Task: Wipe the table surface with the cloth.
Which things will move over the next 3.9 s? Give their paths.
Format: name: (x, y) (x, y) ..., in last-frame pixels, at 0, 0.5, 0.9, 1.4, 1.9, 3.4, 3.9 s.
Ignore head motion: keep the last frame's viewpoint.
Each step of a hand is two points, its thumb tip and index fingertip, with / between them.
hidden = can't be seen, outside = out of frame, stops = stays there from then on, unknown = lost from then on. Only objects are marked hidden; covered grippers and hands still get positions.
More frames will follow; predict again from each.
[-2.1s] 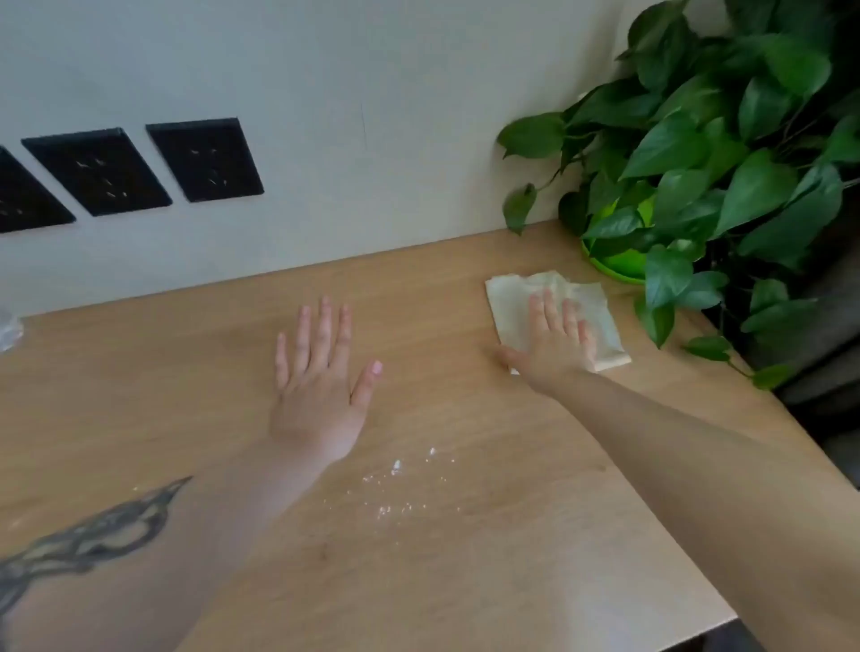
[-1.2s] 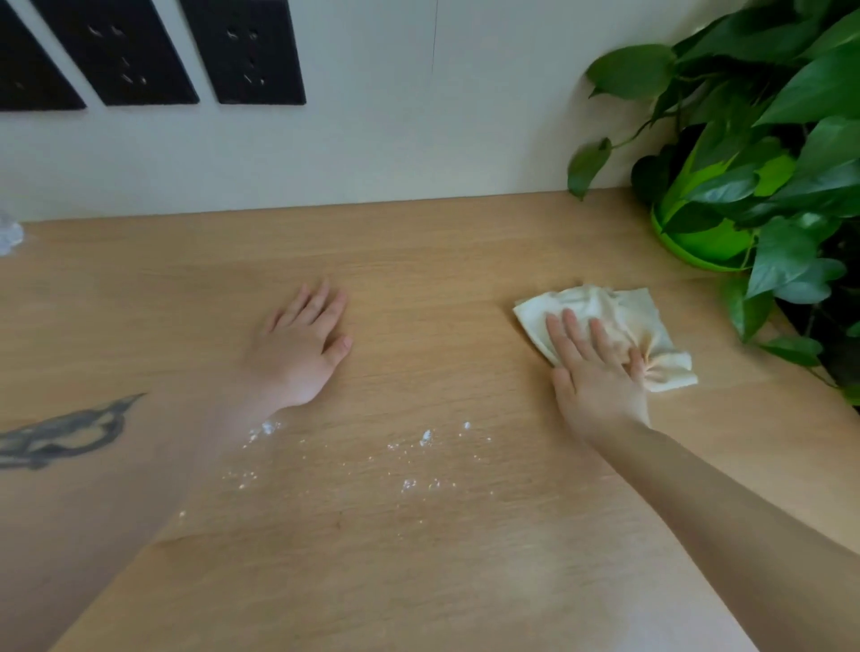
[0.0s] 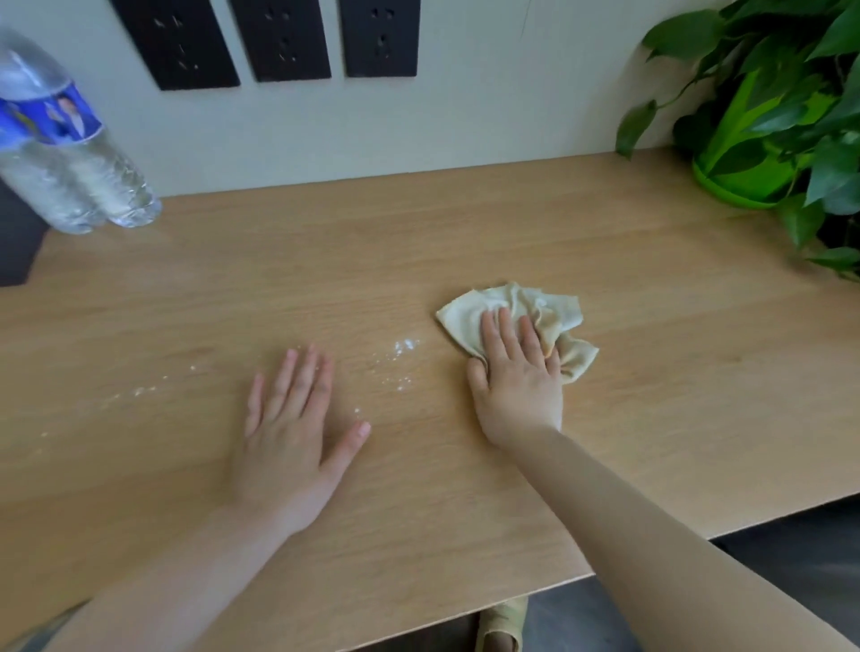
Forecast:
pale yellow cloth: (519, 328) (520, 312) (525, 356) (443, 398) (358, 362) (378, 440) (230, 386)
left hand: (362, 420)/(322, 348) (340, 462)/(292, 403) (329, 469)/(269, 413) (283, 490)/(216, 447) (272, 486)/(219, 445) (220, 516)/(194, 457) (100, 563)/(64, 496)
right hand: (477, 356)/(489, 308) (468, 324)/(490, 286) (501, 399)/(500, 336) (429, 463)/(402, 393) (309, 408)/(308, 342) (364, 489)/(346, 421) (181, 430)/(179, 360)

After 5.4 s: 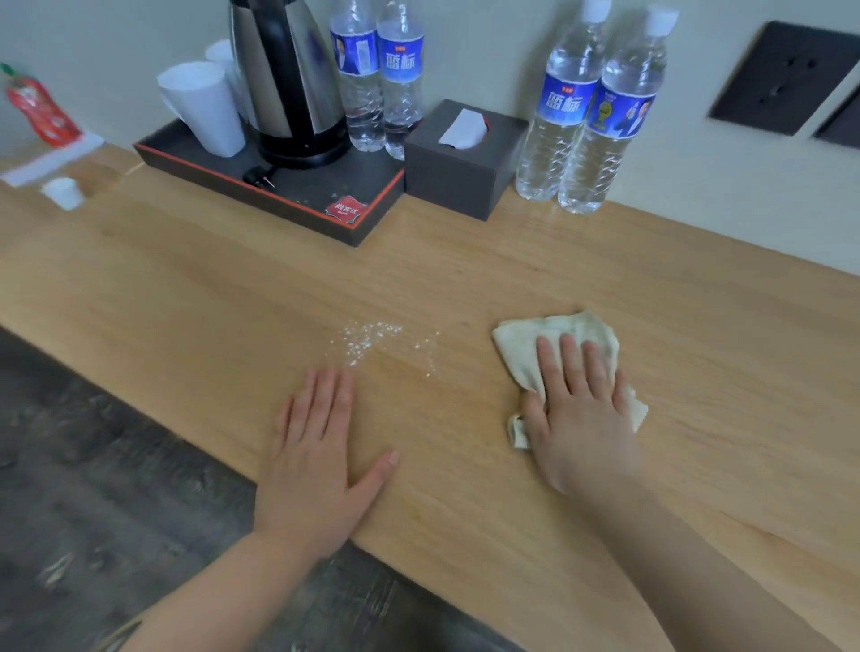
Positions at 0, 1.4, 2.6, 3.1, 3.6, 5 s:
pale yellow cloth: (566, 371) (441, 336) (460, 352) (292, 338) (157, 280) (193, 279)
left hand: (395, 446)/(340, 364) (230, 335)/(229, 283) (208, 321)/(211, 284) (170, 314)/(181, 266) (65, 257)/(72, 221) (41, 247)/(57, 218)
right hand: (537, 387)/(554, 333) (383, 321)/(426, 291) (418, 363)/(455, 322) (267, 372)/(280, 316) (112, 303)/(141, 255) (175, 301)/(197, 260)

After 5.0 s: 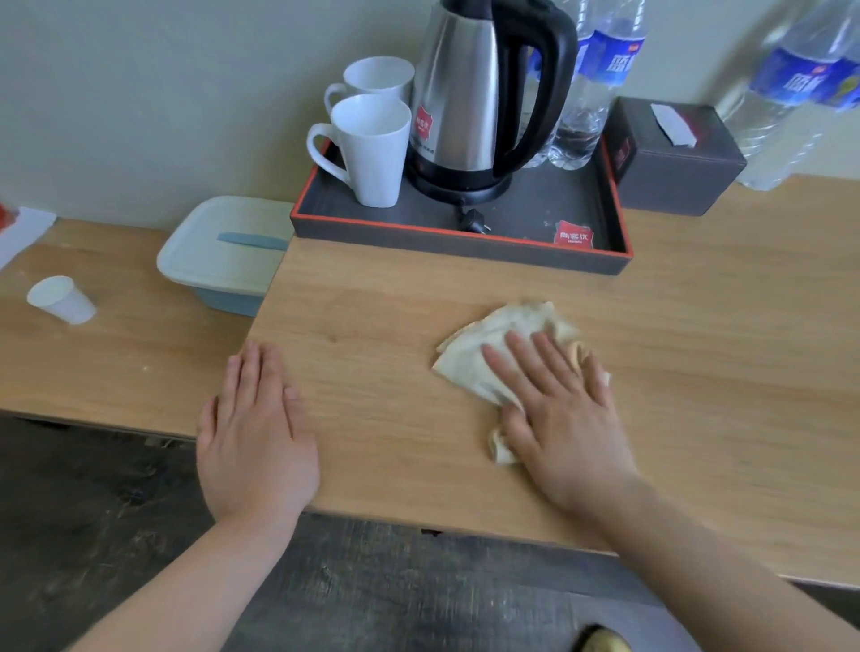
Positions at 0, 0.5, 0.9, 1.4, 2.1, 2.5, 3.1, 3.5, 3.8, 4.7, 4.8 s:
pale yellow cloth: (517, 366) (579, 447) (641, 397) (782, 335) (799, 284) outside outside outside outside outside outside
left hand: (286, 385)/(267, 339) (300, 381)/(274, 348) (555, 382)/(547, 334) (644, 364)/(624, 318) (648, 369)/(613, 333) (735, 348)/(696, 310) (726, 355)/(688, 321) (781, 393)/(768, 361) outside outside outside
right hand: (512, 399)/(497, 340) (575, 508)/(558, 429) (603, 434)/(607, 365) (719, 340)/(740, 294) (766, 308)/(756, 260) (842, 251)/(852, 225) outside outside outside outside outside

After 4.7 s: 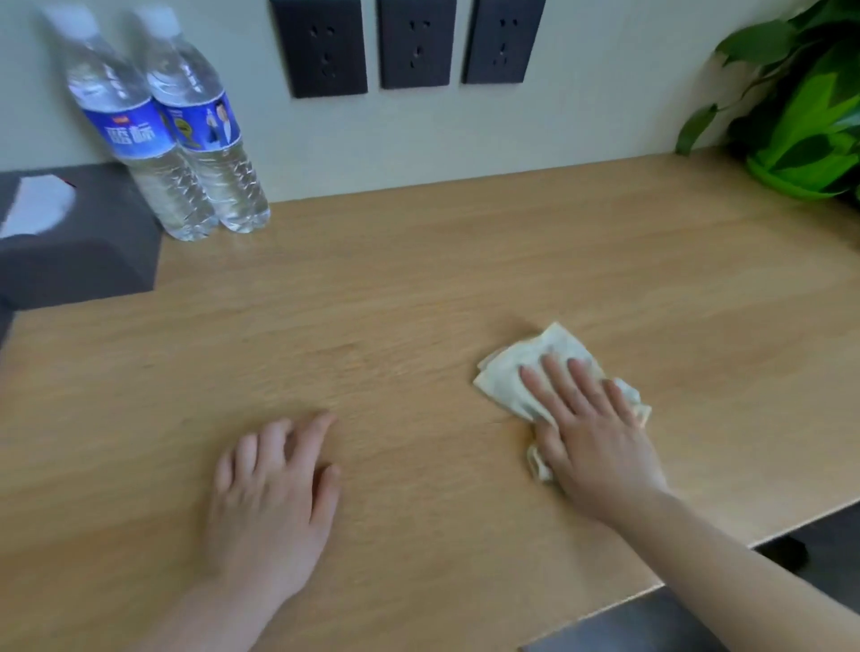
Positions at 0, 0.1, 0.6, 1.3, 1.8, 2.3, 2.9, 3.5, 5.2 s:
pale yellow cloth: (556, 387) (570, 327) (501, 313) (438, 225) (446, 254) (450, 359) (541, 438) (742, 450) (678, 237)
left hand: (328, 471)/(322, 431) (331, 418)/(327, 377) (334, 392)/(319, 353) (332, 391)/(320, 355) (330, 395)/(319, 359) (329, 395)/(316, 361) (343, 416)/(353, 370) (556, 388)/(553, 351) (496, 354)/(489, 316)
right hand: (544, 416)/(530, 359) (539, 334)/(549, 291) (501, 339)/(480, 295) (412, 236)/(414, 203) (450, 270)/(430, 236) (458, 417)/(422, 366) (537, 508)/(518, 431) (730, 490)/(732, 426) (649, 259)/(642, 222)

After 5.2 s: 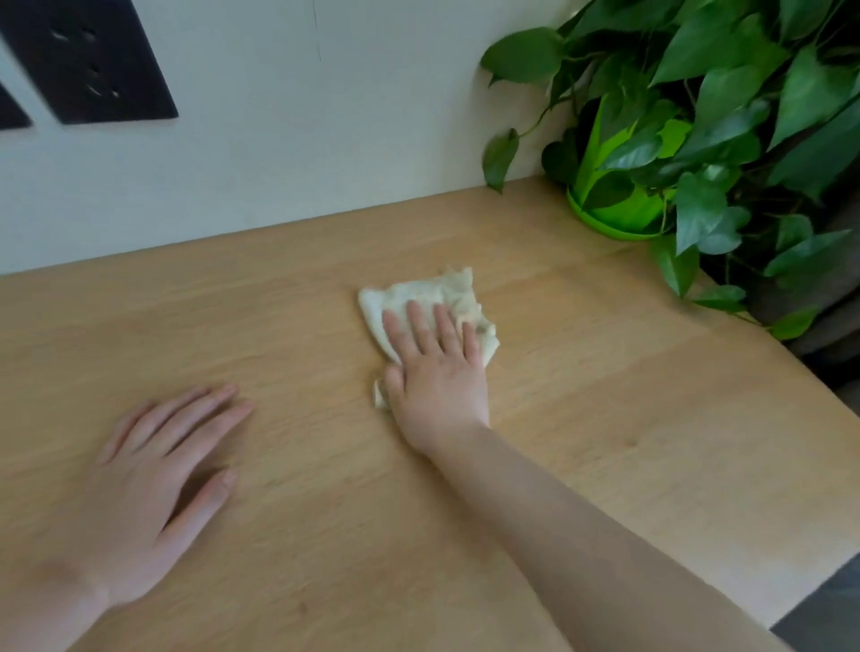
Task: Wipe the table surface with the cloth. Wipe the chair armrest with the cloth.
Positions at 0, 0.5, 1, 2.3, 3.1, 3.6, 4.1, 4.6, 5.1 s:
pale yellow cloth: (429, 323) (448, 219) (486, 257) (716, 412) (757, 560) outside outside outside outside
right hand: (387, 359)/(385, 304) (410, 218)/(430, 197) (459, 265)/(473, 231) (675, 412)/(710, 381) (721, 597)/(726, 544) outside outside outside outside

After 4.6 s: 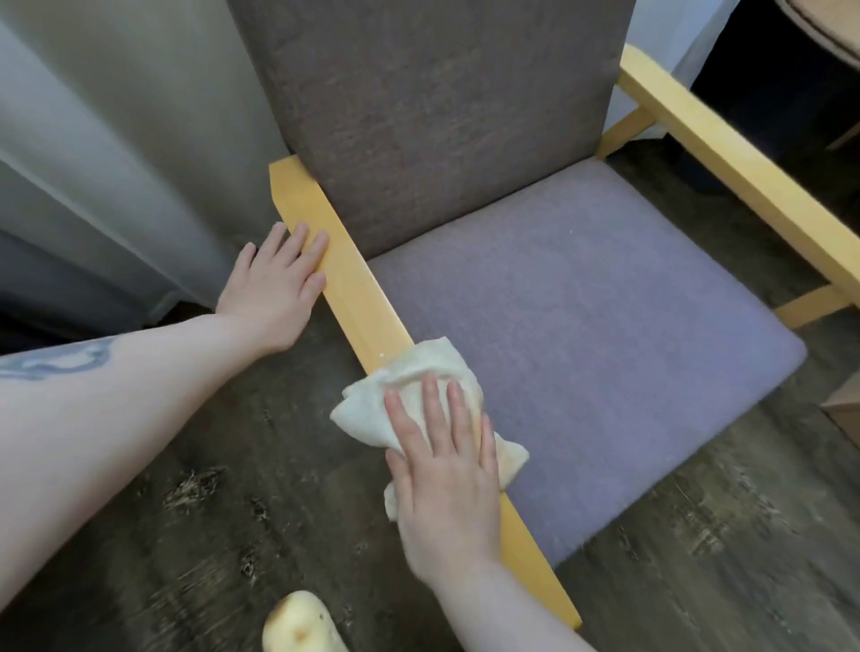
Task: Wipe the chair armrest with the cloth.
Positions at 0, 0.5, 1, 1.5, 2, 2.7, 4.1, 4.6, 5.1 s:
pale yellow cloth: (422, 411) (375, 326) (387, 327) (363, 306) (431, 400) (465, 486) (396, 359) (427, 407) (778, 292)
left hand: (321, 268)/(321, 228) (323, 264)/(330, 223) (326, 262)/(332, 220) (321, 237)/(321, 235) (367, 282)/(332, 243) (372, 296)/(337, 255) (315, 231)/(313, 187) (343, 229)/(318, 187) (604, 291)/(582, 249)
right hand: (397, 454)/(394, 393) (346, 347)/(350, 293) (362, 328)/(382, 274) (339, 331)/(348, 269) (436, 424)/(457, 364) (448, 553)/(438, 465) (368, 385)/(371, 346) (398, 427)/(395, 381) (817, 287)/(802, 251)

